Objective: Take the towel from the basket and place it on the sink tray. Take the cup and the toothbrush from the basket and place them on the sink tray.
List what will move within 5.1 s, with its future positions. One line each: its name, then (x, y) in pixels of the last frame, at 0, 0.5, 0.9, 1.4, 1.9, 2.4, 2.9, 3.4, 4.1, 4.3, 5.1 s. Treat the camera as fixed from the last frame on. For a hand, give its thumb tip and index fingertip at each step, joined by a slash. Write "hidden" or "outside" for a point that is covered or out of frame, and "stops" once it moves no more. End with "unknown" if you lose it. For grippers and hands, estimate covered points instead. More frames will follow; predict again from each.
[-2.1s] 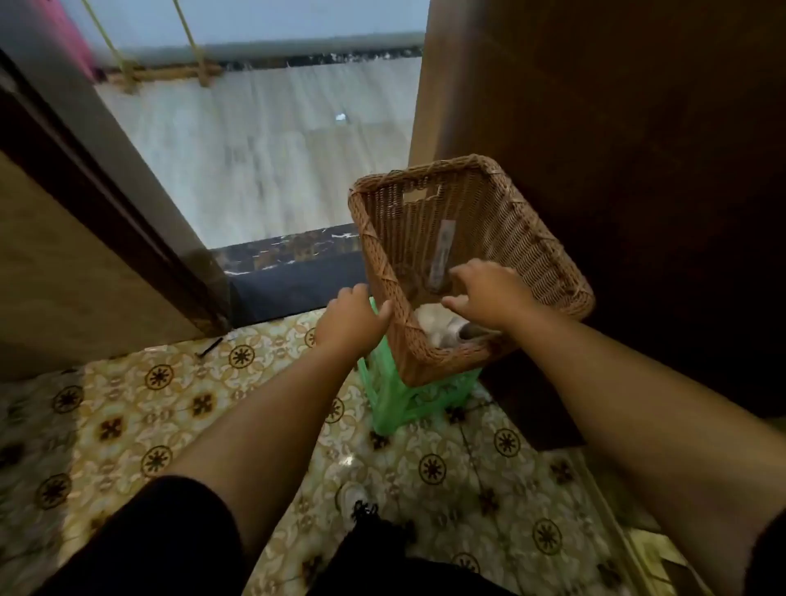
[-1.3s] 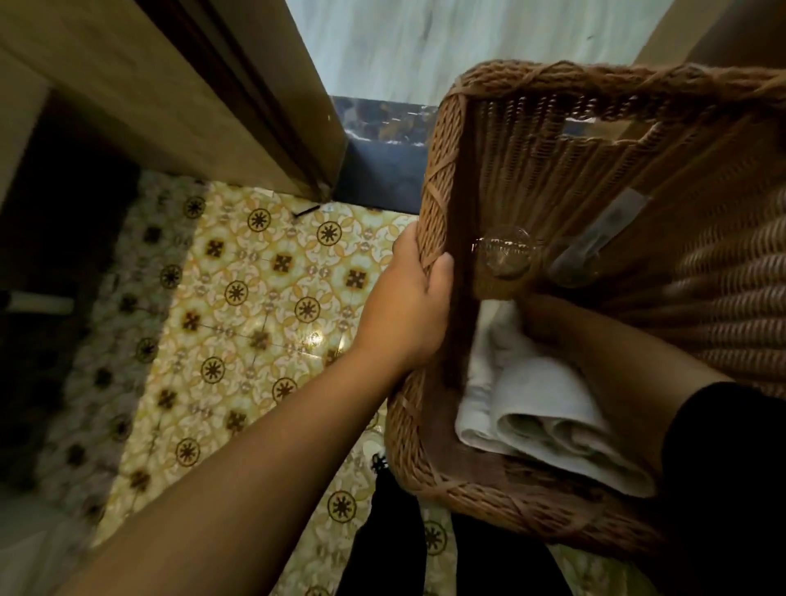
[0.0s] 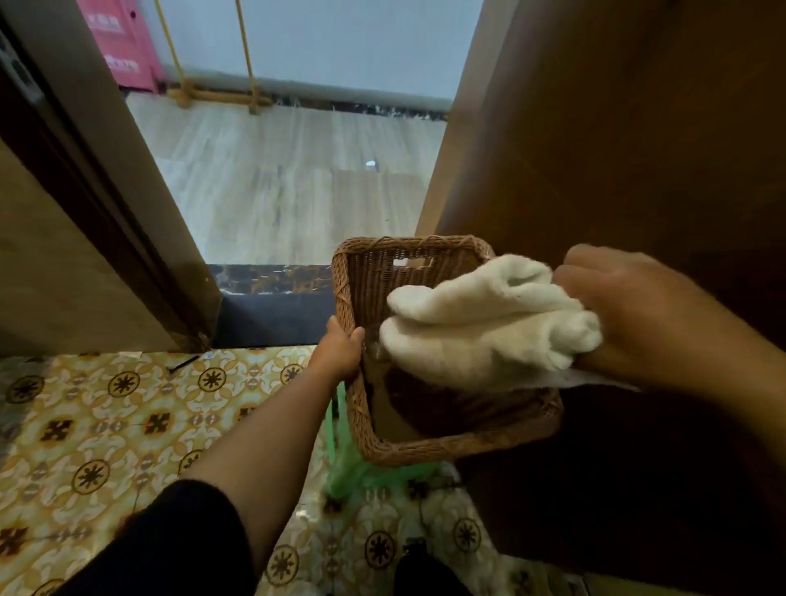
white towel: (489, 329) (232, 289) outside outside outside outside outside outside outside stops
left hand: (360, 325)/(339, 319) (132, 371)/(185, 326) outside outside outside outside outside outside outside outside outside
right hand: (536, 345)/(563, 320) (158, 111)/(158, 79) outside outside outside outside outside outside outside outside outside

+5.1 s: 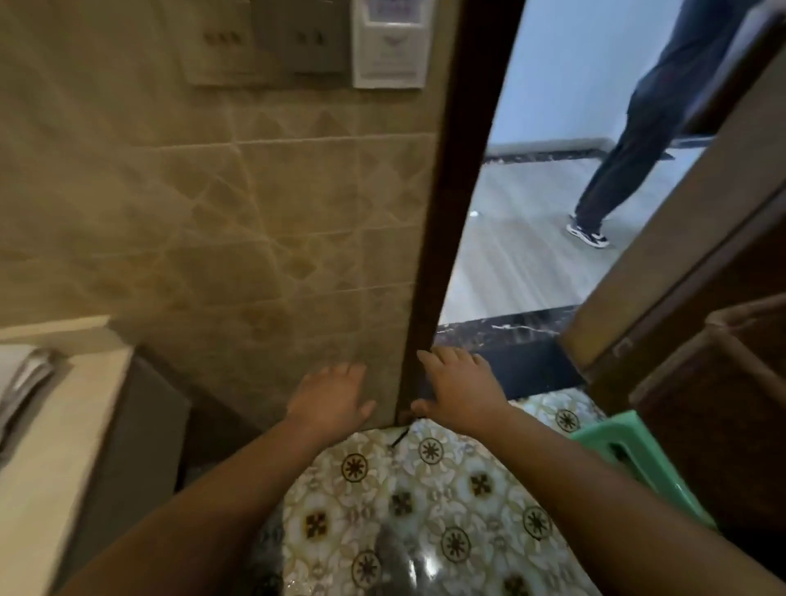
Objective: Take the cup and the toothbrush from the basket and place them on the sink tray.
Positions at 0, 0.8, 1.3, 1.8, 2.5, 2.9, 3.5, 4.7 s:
clear plastic cup: hidden hidden hidden outside (683, 397) (688, 397) outside outside
clear plastic cup: hidden hidden hidden outside (756, 376) (754, 379) outside (522, 522)
toothbrush in white wrapper: hidden (739, 368) (739, 368) (739, 368) (722, 373) (722, 374) outside (422, 448)
left hand: (376, 399)/(362, 366) (718, 460)/(685, 430) (779, 420)/(745, 398) outside (706, 403)/(660, 392) (707, 404)/(664, 390) outside/(782, 342) outside
right hand: (408, 400)/(416, 352) (763, 477)/(762, 450) outside outside (711, 406)/(723, 376) (712, 407)/(712, 380) outside (479, 526)/(426, 466)

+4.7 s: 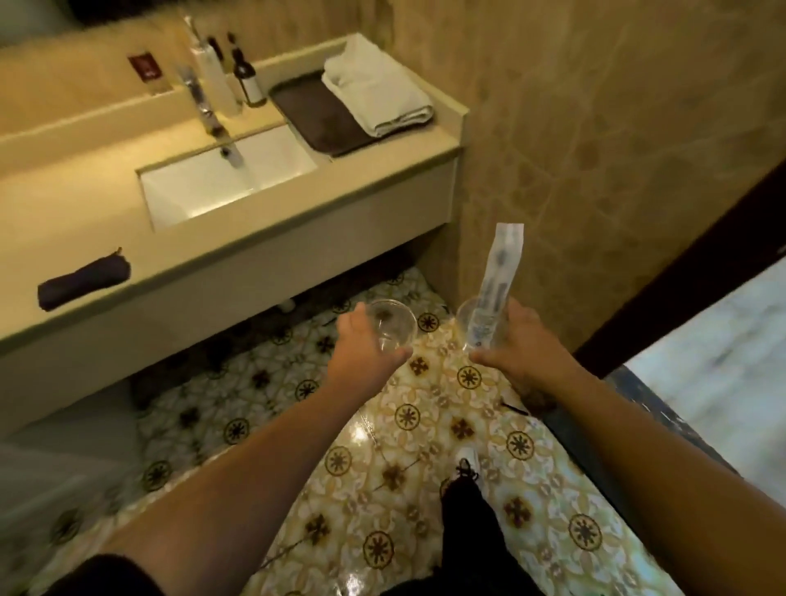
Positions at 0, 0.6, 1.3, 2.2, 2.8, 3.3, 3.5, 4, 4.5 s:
clear plastic cup: (388, 326) (324, 173) (290, 81) stops
clear plastic cup: (479, 324) (382, 132) (316, 50) (314, 56) stops
toothbrush in white wrapper: (496, 284) (382, 109) (320, 33) (314, 42) (310, 34) (304, 30) (308, 57) (330, 124) (331, 126)
left hand: (413, 346)/(360, 301) (345, 178)/(302, 166) (305, 84)/(274, 76) (303, 87)/(275, 82) (304, 85)/(270, 79) (310, 60)/(316, 66) (315, 80)/(319, 86) (332, 135)/(327, 138) (333, 141)/(328, 141)
right hand: (465, 355)/(486, 304) (380, 168)/(388, 134) (318, 76)/(329, 57) (313, 74)/(321, 62) (310, 36)/(315, 45) (306, 40)/(305, 40) (310, 66)/(310, 62) (329, 123)/(330, 116) (328, 124)/(330, 117)

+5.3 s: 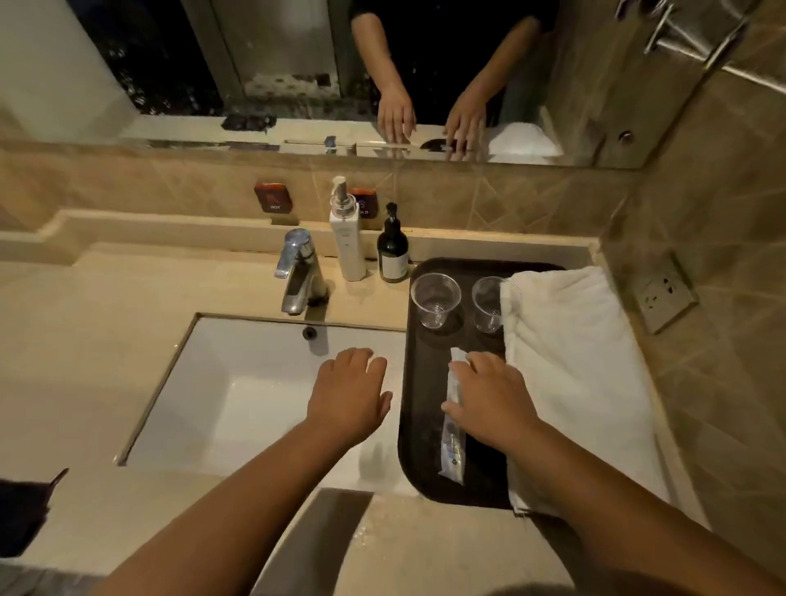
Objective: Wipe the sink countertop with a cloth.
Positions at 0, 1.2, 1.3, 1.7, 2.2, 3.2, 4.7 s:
dark folded cloth: (21, 515) (21, 515) (21, 515) (29, 501) outside (16, 430) (53, 441)
left hand: (392, 390)/(380, 360) outside outside outside outside outside outside
right hand: (440, 397)/(450, 361) outside/(6, 497) outside outside outside outside (5, 472)/(1, 443)

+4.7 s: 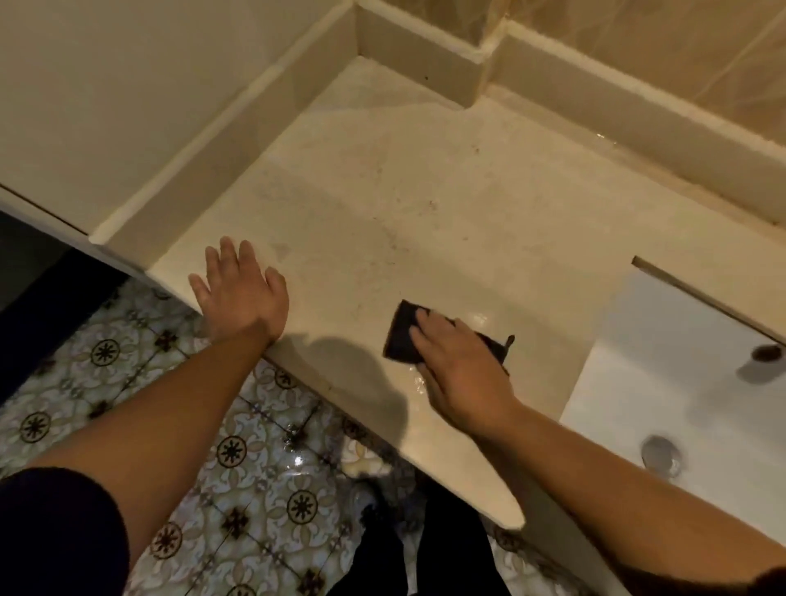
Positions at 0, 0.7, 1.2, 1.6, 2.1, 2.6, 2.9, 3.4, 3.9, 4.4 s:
dark folded cloth: (442, 342) (522, 377) (617, 193) (490, 388) (358, 491) (481, 145) (381, 179) (354, 410) (409, 431) (500, 441)
left hand: (266, 271)/(241, 247) (266, 271)/(239, 246) (265, 271)/(239, 247) (266, 272)/(239, 247) (266, 271)/(239, 246) (269, 275)/(243, 249) (266, 276)/(242, 249) (263, 272)/(240, 246) (321, 289)/(320, 270) (506, 433)/(510, 423)
right hand: (425, 369)/(418, 331) (547, 357)/(513, 352) (603, 195)/(614, 174) (470, 417)/(470, 376) (381, 502)/(358, 468) (481, 122)/(472, 111) (360, 187)/(354, 167) (342, 438)/(316, 420) (408, 406)/(376, 403) (519, 500)/(516, 450)

